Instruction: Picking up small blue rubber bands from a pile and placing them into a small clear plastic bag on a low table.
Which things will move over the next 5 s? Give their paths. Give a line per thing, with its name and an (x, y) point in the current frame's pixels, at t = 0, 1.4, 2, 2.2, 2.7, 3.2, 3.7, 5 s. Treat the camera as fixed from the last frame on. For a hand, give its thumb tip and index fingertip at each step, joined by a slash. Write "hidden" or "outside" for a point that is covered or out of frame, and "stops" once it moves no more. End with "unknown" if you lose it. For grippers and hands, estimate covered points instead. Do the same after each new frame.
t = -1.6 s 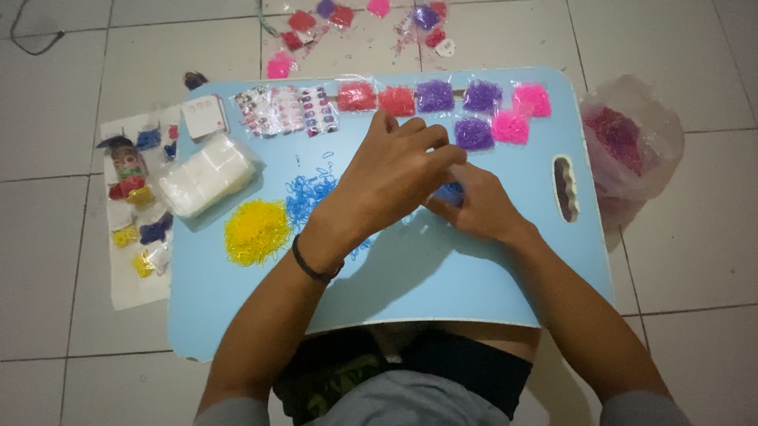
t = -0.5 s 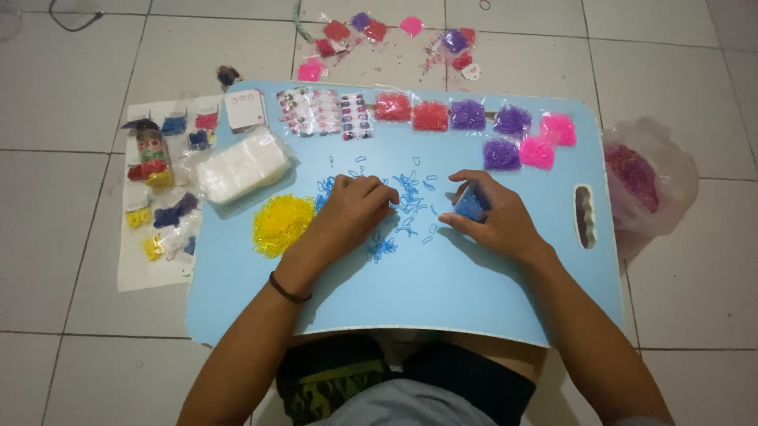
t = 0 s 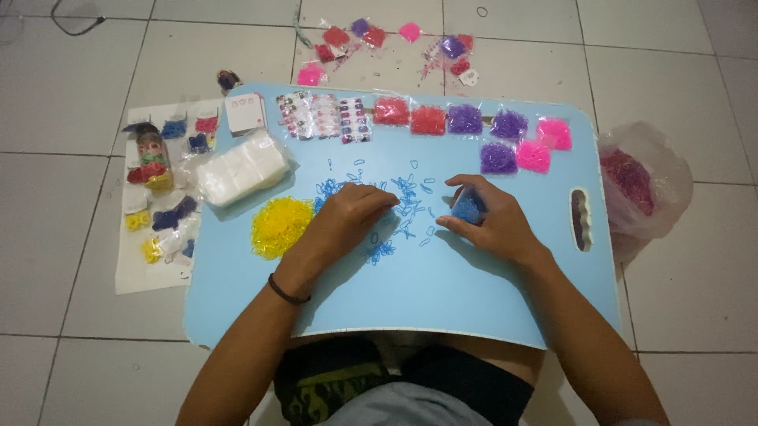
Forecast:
left hand: (382, 210)/(399, 198) (383, 209)/(402, 198) (391, 202)/(398, 194) (389, 203)/(397, 197) (391, 207)/(400, 201) (432, 197)/(439, 191) (470, 197)/(488, 192) (390, 202)/(400, 199)
right hand: (443, 221)/(449, 183) (443, 220)/(448, 184) (440, 221)/(447, 185) (442, 220)/(448, 185) (442, 221)/(448, 184) (443, 221)/(450, 183) (444, 223)/(460, 200) (442, 214)/(454, 192)

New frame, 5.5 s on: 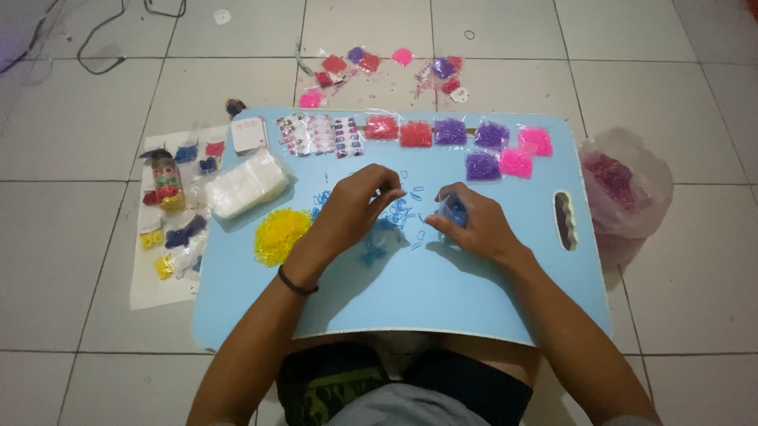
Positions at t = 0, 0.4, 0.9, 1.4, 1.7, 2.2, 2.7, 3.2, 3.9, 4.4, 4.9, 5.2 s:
left hand: (399, 192)/(400, 186) (445, 190)/(453, 188) (448, 195)/(459, 190) (427, 193)/(437, 184) (384, 200)/(391, 191) (386, 198)/(392, 187) (386, 198)/(391, 189) (388, 208)/(389, 198) (384, 200)/(389, 196) (394, 188)/(399, 185) (434, 172)/(454, 166) (444, 185)/(454, 182)
right hand: (430, 216)/(441, 198) (429, 219)/(445, 203) (429, 219)/(446, 212) (431, 220)/(443, 199) (432, 216)/(440, 198) (451, 191)/(440, 192) (482, 173)/(453, 182) (461, 189)/(443, 188) (435, 211)/(435, 202) stops

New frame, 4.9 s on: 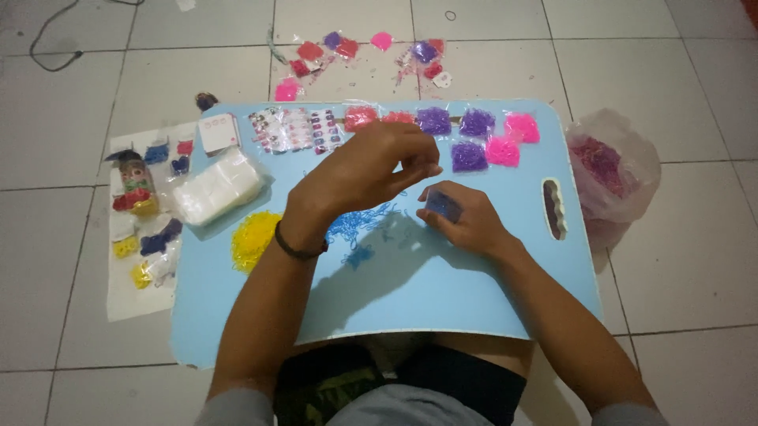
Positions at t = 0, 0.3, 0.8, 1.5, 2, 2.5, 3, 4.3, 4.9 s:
small clear plastic bag of blue rubber bands: (443, 206) (442, 207) (443, 212) (448, 211) (448, 212) (446, 200) (446, 198) (417, 192) (416, 195)
left hand: (424, 170)/(444, 163) (435, 182)/(445, 179) (440, 192)/(454, 188) (437, 212)/(449, 191) (436, 218)/(438, 209) (437, 174)/(439, 173) (443, 180)/(435, 180) (411, 206)/(410, 194) (410, 205)/(409, 195)
right hand: (423, 213)/(424, 202) (421, 213)/(423, 200) (414, 218)/(431, 214) (414, 217)/(436, 222) (420, 227)/(438, 221) (428, 209)/(431, 201) (432, 204)/(429, 205) (423, 205)/(422, 204) (424, 210)/(423, 204)

